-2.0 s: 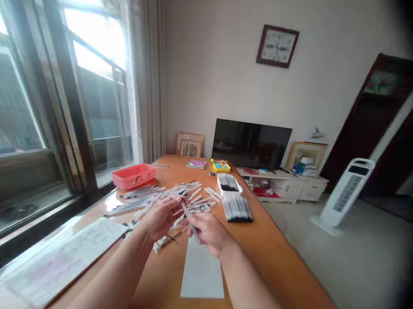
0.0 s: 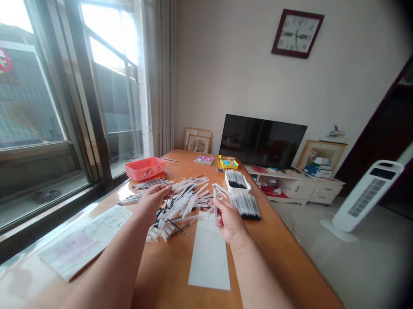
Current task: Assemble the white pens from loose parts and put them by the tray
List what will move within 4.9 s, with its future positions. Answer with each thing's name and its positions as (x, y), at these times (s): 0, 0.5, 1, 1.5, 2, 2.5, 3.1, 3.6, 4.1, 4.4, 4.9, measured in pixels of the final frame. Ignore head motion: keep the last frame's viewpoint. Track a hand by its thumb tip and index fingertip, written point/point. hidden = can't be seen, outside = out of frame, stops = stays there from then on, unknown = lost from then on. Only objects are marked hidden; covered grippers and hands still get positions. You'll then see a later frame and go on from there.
white pen: (215, 204) (219, 207) (218, 206) (219, 206) (217, 205) (216, 204) (212, 199) (212, 199) (212, 199) (210, 200) (205, 198)
left hand: (174, 187)/(172, 190) (170, 223)/(173, 223) (178, 218)/(177, 217) (170, 224)/(176, 224) (172, 227)/(174, 225) (189, 201)/(188, 202) (189, 197)/(189, 197) (192, 198)/(191, 201) (194, 199)/(193, 202) (194, 200)/(192, 202) (189, 195)/(187, 198)
right hand: (214, 198)/(213, 203) (219, 197)/(217, 202) (218, 197)/(216, 203) (217, 196)/(215, 203) (217, 197)/(214, 203) (215, 196)/(214, 202) (214, 196)/(215, 196) (214, 196)/(214, 197) (212, 197)/(211, 197) (211, 197)/(211, 198) (222, 194)/(221, 196)

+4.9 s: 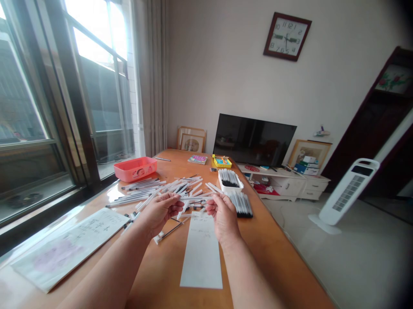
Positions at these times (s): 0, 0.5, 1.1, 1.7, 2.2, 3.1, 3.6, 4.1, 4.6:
white pen: (197, 198) (219, 200) (239, 202) hidden hidden hidden hidden hidden hidden
white pen barrel: hidden hidden hidden hidden hidden hidden (175, 193) (169, 184) (188, 187)
thin black ink refill: (176, 221) (176, 221) (176, 221) (176, 221) (176, 221) (176, 221) (174, 220) (179, 204) (185, 207)
left hand: (180, 196)/(178, 199) (176, 192)/(173, 193) (172, 190)/(170, 193) (170, 190)/(168, 194) (176, 209)/(175, 212) (176, 210)/(170, 213) (176, 203)/(170, 209) (173, 193)/(168, 200) (186, 200)/(184, 205)

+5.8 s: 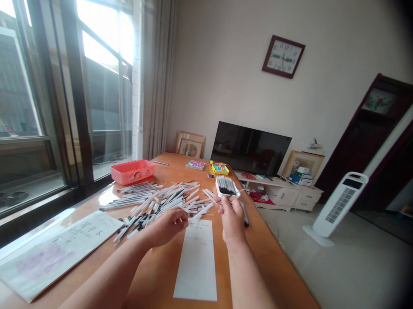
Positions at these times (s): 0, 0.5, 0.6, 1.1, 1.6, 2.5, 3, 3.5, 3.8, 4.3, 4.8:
white pen barrel: (200, 214) (199, 212) (199, 211) (199, 207) (200, 203) (198, 206) (199, 209) (197, 210) (197, 210) (197, 209) (184, 217)
thin black ink refill: (221, 198) (214, 197) (210, 200) hidden hidden hidden hidden hidden hidden hidden hidden
left hand: (186, 224)/(186, 227) (190, 222)/(189, 224) (190, 221)/(189, 223) (193, 217)/(190, 220) (168, 203)/(167, 203) (151, 208)/(154, 203) (152, 213)/(155, 212) (152, 238)/(157, 235) (158, 232)/(162, 232) (163, 224)/(166, 225) (173, 199)/(170, 200)
right hand: (224, 197)/(222, 198) (219, 197)/(212, 197) (217, 198)/(212, 197) (194, 209)/(193, 217) (198, 213)/(193, 212) (197, 217)/(195, 215) (198, 218)/(196, 219) (199, 219)/(195, 220) (198, 218)/(195, 221) (198, 218)/(195, 221) (188, 226)/(184, 231)

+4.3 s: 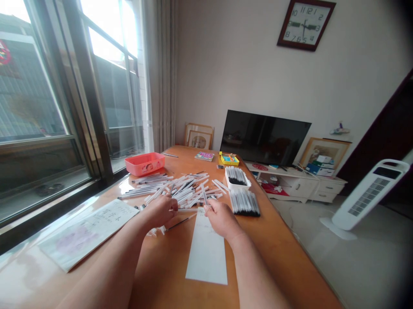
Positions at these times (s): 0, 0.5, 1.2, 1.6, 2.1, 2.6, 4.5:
white pen barrel: (205, 198) (193, 206) (188, 205) (189, 205) (187, 203) (198, 201) (201, 195)
left hand: (173, 212)/(176, 213) (181, 188)/(179, 189) (180, 187)/(178, 189) (180, 188)/(178, 189) (180, 187)/(177, 189) (177, 199)/(177, 199) (177, 218)/(176, 212)
right hand: (206, 207)/(204, 210) (196, 214)/(194, 218) (194, 216)/(191, 221) (195, 216)/(192, 221) (196, 214)/(193, 215) (202, 211)/(200, 211) (205, 204)/(203, 207)

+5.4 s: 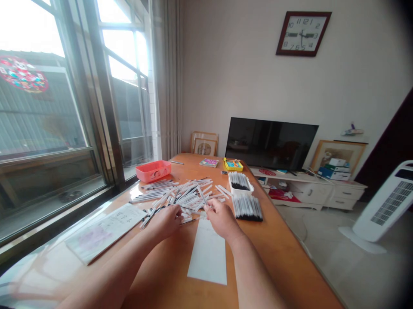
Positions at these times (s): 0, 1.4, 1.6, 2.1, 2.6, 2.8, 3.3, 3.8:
white pen barrel: (204, 200) (199, 208) (196, 208) (193, 208) (193, 209) (194, 209) (191, 207) (189, 206)
left hand: (179, 216)/(178, 218) (179, 200)/(180, 200) (182, 197)/(180, 196) (183, 198)/(182, 197) (184, 198)/(184, 198) (184, 199)/(184, 199) (181, 195)/(183, 194) (181, 192)/(181, 198)
right hand: (206, 207)/(205, 209) (202, 212)/(199, 213) (201, 213)/(197, 213) (200, 213)/(196, 213) (201, 214)/(196, 213) (201, 214)/(196, 213) (196, 211)/(196, 222) (195, 210)/(196, 223)

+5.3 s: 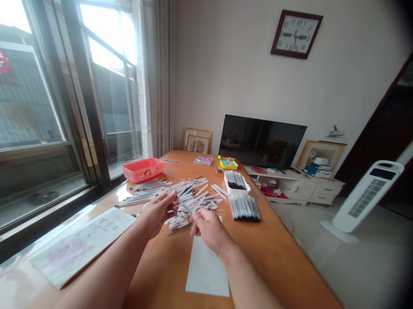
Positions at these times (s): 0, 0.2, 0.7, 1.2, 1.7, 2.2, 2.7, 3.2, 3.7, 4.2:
white pen barrel: (187, 209) (187, 208) (187, 209) (185, 207) (187, 209) (202, 205) (207, 199) (209, 198) (214, 199) (209, 202)
left hand: (176, 193)/(177, 198) (177, 195)/(180, 196) (178, 196)/(177, 196) (174, 194)/(176, 192) (177, 195)/(177, 194) (186, 207)/(187, 205) (182, 216)/(186, 216) (184, 211)/(186, 214) (196, 210)/(195, 208) (200, 212)/(198, 212)
right hand: (193, 210)/(191, 222) (193, 209)/(191, 223) (192, 214)/(194, 219) (191, 213)/(193, 220) (191, 213)/(190, 223) (201, 205)/(200, 212) (206, 202)/(205, 207) (208, 201)/(208, 206) (210, 199)/(212, 202) (205, 202)/(206, 205)

